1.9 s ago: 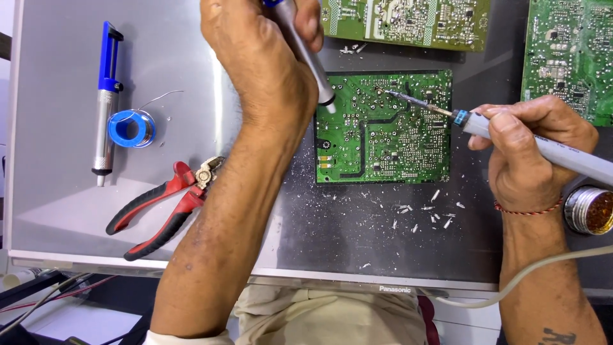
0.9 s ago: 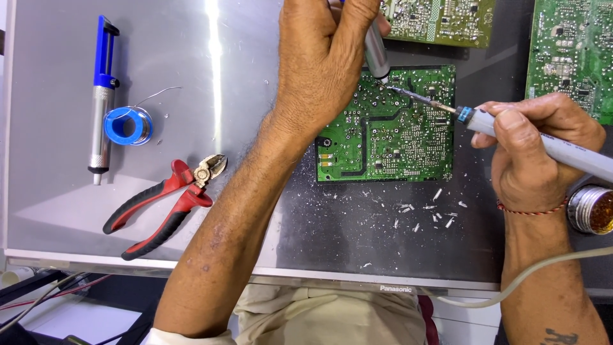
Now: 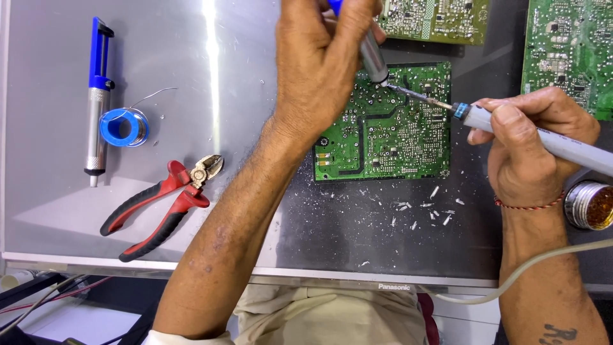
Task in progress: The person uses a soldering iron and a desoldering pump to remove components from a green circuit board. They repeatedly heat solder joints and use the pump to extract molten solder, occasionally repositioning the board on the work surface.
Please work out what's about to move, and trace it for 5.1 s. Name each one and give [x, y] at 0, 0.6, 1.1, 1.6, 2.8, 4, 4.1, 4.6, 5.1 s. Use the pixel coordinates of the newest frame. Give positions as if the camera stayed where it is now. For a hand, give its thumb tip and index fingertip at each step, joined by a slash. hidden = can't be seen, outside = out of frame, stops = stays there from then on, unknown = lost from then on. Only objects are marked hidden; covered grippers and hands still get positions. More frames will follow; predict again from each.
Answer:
blue and silver desoldering pump: [354, 17] [324, 12] [335, 18] [337, 19] [330, 14] [274, 23] [267, 22] [251, 25] [309, 10]
left hand: outside outside outside outside outside outside/[266, 5] outside/[262, 11] outside/[258, 6] outside

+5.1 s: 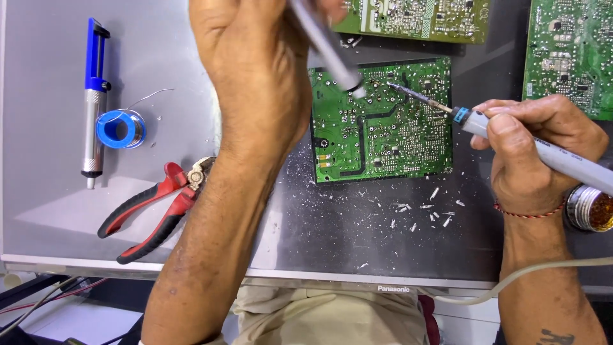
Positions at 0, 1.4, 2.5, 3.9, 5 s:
grey soldering iron: [535, 149] [535, 146] [540, 143] [505, 165] [513, 155]
blue and silver desoldering pump: [305, 14] [349, 22] [307, 8] outside outside
right hand: [499, 115]/[504, 116] [498, 109]/[502, 112] [502, 107]/[503, 109] [489, 141]/[486, 139] [501, 130]/[498, 133]

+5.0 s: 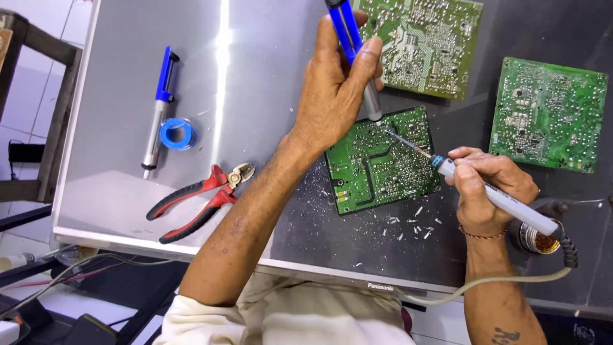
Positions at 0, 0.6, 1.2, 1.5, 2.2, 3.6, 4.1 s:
blue and silver desoldering pump: [357, 59] [343, 56] [331, 52] [331, 57] [352, 40] [341, 78] [348, 82]
left hand: [374, 45]/[367, 23] [361, 47]/[356, 22] [346, 26]/[348, 13] [350, 29]/[353, 23] outside/[366, 49] [363, 67]/[338, 36] [371, 73]/[348, 42]

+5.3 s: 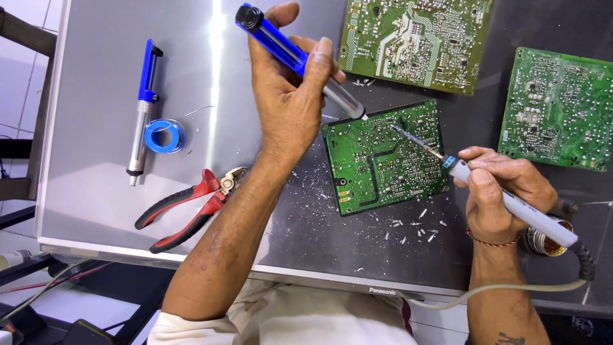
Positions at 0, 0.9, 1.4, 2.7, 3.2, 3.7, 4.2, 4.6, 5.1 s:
grey soldering iron: [486, 185] [476, 183] [473, 182] [495, 209] [497, 170] [482, 176] [485, 176] [480, 185] [481, 181]
blue and silver desoldering pump: [306, 68] [315, 73] [315, 74] [307, 115] [308, 115] stops
green circuit board with black stripe: [386, 157] [386, 157] [386, 157] [376, 169] stops
left hand: [325, 45]/[295, 14] [337, 57]/[311, 23] [335, 56]/[309, 21] [337, 125]/[325, 103] [342, 125]/[329, 98] [341, 123]/[325, 102] [341, 120]/[320, 107] stops
right hand: [479, 170]/[482, 168] [468, 169]/[470, 166] [466, 168]/[466, 166] [500, 201]/[494, 200] [496, 155]/[492, 166] [477, 160]/[473, 159] [480, 160]/[478, 160] [468, 171]/[473, 170] [473, 166]/[475, 168]

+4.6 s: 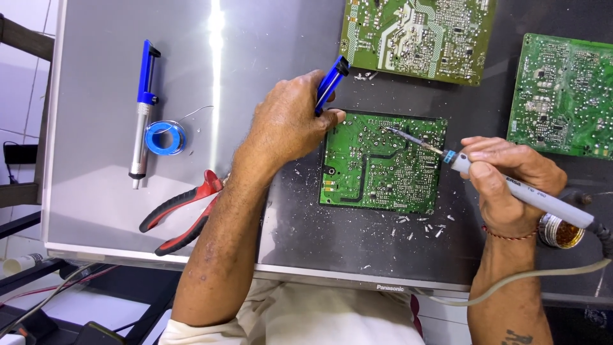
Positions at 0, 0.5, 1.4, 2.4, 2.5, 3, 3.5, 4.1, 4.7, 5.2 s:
grey soldering iron: [489, 176] [490, 173] [489, 172] [489, 171] [489, 170] [489, 169] [477, 191] [487, 165] [488, 174] [486, 171]
blue and silver desoldering pump: [313, 110] [313, 110] [315, 112] [316, 112] [316, 112] [316, 112] [316, 112] [319, 112] [316, 113] [346, 63]
left hand: [343, 115]/[322, 104] [340, 114]/[321, 104] [341, 114]/[323, 110] [342, 114]/[325, 106] [342, 114]/[325, 105] [341, 114]/[325, 105] [341, 115]/[326, 102] [342, 116]/[325, 101] [344, 116]/[328, 105] [364, 5]/[366, 22]
right hand: [476, 163]/[482, 161] [481, 157]/[483, 159] [482, 158]/[482, 161] [482, 156]/[484, 159] [482, 155]/[483, 158] [482, 153]/[483, 156] [453, 170]/[462, 177] [482, 149]/[482, 156] [480, 157]/[479, 161] [480, 150]/[476, 154]

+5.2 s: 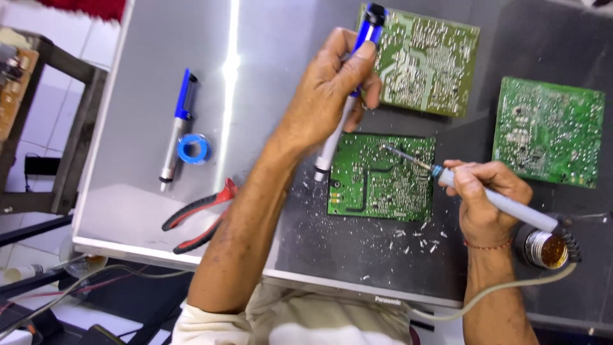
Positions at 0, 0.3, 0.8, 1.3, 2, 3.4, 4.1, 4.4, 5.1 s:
blue and silver desoldering pump: [351, 91] [365, 61] [379, 67] [373, 60] [323, 76] [367, 109] [330, 91] [336, 94] [339, 96]
left hand: [365, 51]/[367, 63] [366, 7]/[397, 22] outside/[421, 53] [379, 14]/[386, 46] [342, 59]/[317, 35] [393, 109]/[375, 95] [348, 76]/[329, 63] [354, 80]/[334, 66] [359, 84]/[339, 68]
right hand: [463, 169]/[460, 173] [460, 173]/[459, 175] [461, 172]/[460, 176] [463, 172]/[462, 176] [463, 175]/[465, 179] [473, 176]/[473, 177] [470, 177]/[472, 176] stops

